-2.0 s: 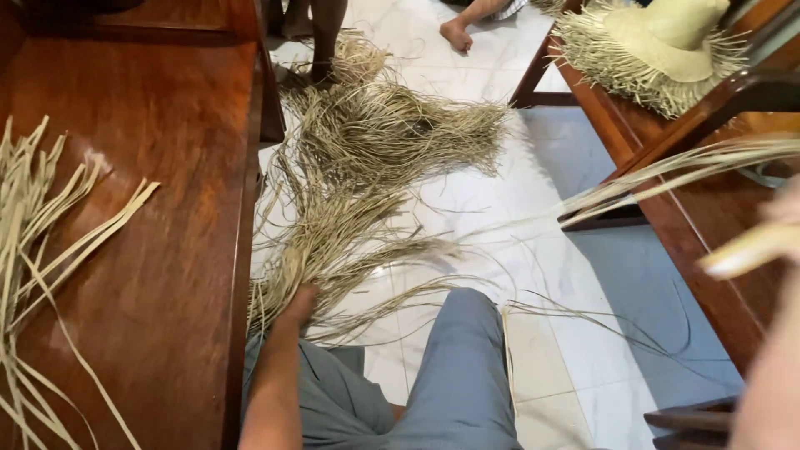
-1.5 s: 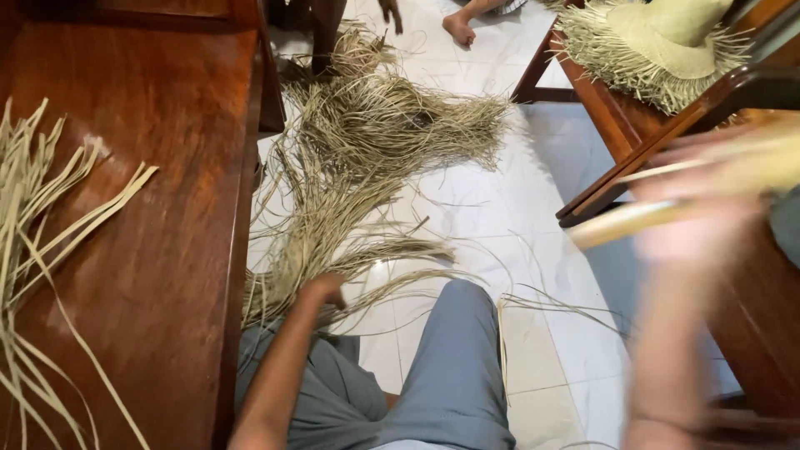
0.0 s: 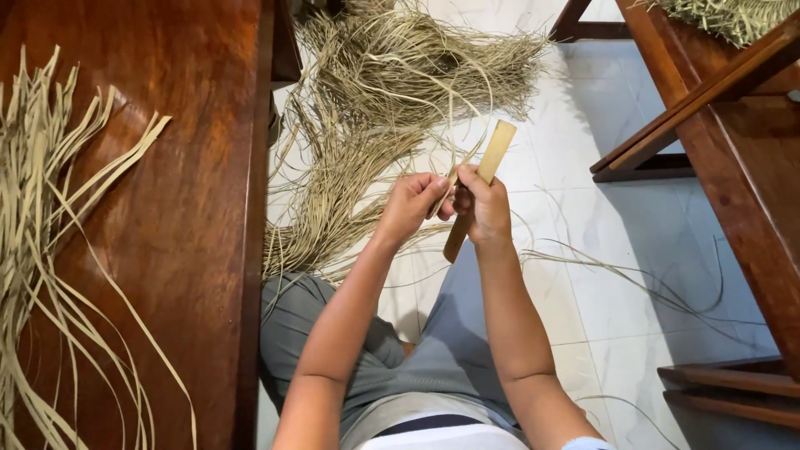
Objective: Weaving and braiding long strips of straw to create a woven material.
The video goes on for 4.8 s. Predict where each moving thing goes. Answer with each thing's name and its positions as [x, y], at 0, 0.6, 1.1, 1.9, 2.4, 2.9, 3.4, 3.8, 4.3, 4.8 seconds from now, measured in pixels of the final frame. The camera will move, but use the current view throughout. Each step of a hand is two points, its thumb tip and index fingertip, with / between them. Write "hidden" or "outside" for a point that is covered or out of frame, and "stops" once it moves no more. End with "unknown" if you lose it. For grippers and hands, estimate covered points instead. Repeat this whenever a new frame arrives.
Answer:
flat bamboo stick: [479, 191] [484, 195] [626, 139] [450, 176] [428, 208] [499, 188] [435, 208] [440, 212] [578, 196] [482, 183]
small bunch of straw strips: [452, 169] [457, 164] [705, 124] [434, 194] [438, 205] [466, 204] [432, 213] [487, 196] [486, 198] [446, 181]
left hand: [447, 181]/[448, 194] [445, 198]/[453, 194] [405, 220]/[410, 217] [423, 211]/[419, 214] [422, 223]/[420, 228] [424, 227]/[440, 246] [423, 232]/[421, 236] [427, 229]/[427, 233] [363, 216]/[371, 219] [386, 197]/[388, 200]
right hand: [464, 167]/[463, 172] [456, 183]/[472, 155] [609, 146]/[622, 146] [434, 176]/[448, 184] [418, 200]/[437, 210] [489, 168]/[499, 188] [430, 212]/[424, 196] [426, 198]/[445, 207] [571, 183]/[582, 194] [476, 163]/[473, 179]

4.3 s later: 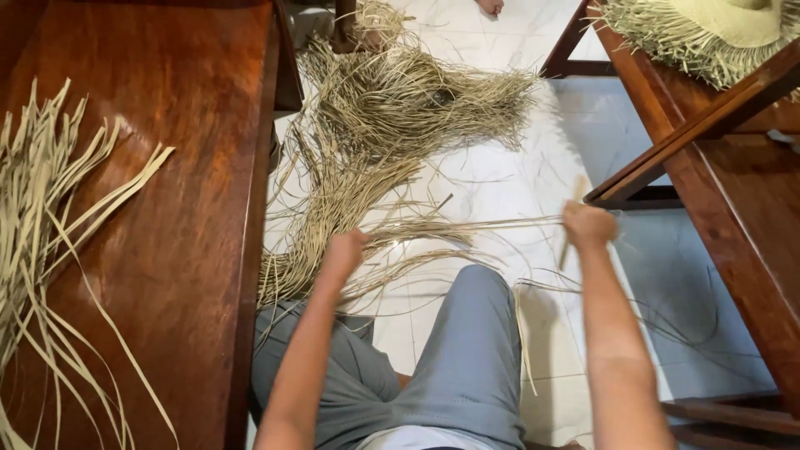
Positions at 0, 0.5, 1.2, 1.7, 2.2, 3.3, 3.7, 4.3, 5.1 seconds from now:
flat bamboo stick: [571, 222] [476, 211] [450, 227] [600, 232] [426, 227] [523, 224] [439, 223] [485, 195] [460, 193]
small bunch of straw strips: [481, 225] [442, 210] [457, 230] [465, 222] [434, 222] [432, 213] [436, 213] [456, 214] [437, 205]
left hand: [361, 243]/[369, 246] [384, 225]/[386, 227] [423, 253]/[422, 258] [330, 218]/[335, 223] [413, 236]/[413, 240] [322, 218]/[340, 235] [419, 235]/[423, 235] [409, 253]/[408, 258] [408, 221]/[404, 219]
right hand: [564, 210]/[575, 220] [470, 193]/[468, 207] [440, 212]/[452, 225] [590, 210]/[606, 232] [415, 217]/[425, 219] [520, 201]/[528, 214] [422, 214]/[431, 205] [479, 186]/[491, 196] [457, 192]/[457, 189]

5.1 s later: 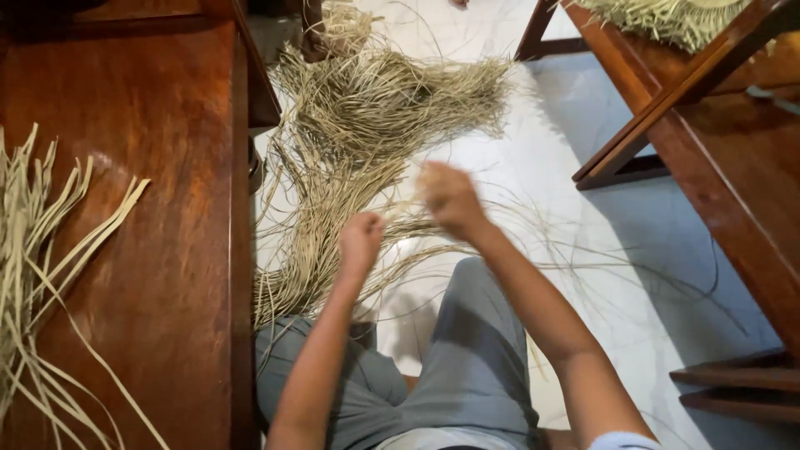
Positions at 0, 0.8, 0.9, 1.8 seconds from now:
flat bamboo stick: [431, 190] [485, 190] [525, 185] [385, 200]
small bunch of straw strips: [410, 204] [448, 208] [450, 204] [394, 202]
left hand: [383, 224]/[379, 222] [386, 248]/[392, 250] [355, 242]/[363, 244] [381, 218]/[381, 217]
right hand: [428, 189]/[428, 186] [476, 178]/[489, 193] [520, 168]/[529, 183] [377, 192]/[400, 206]

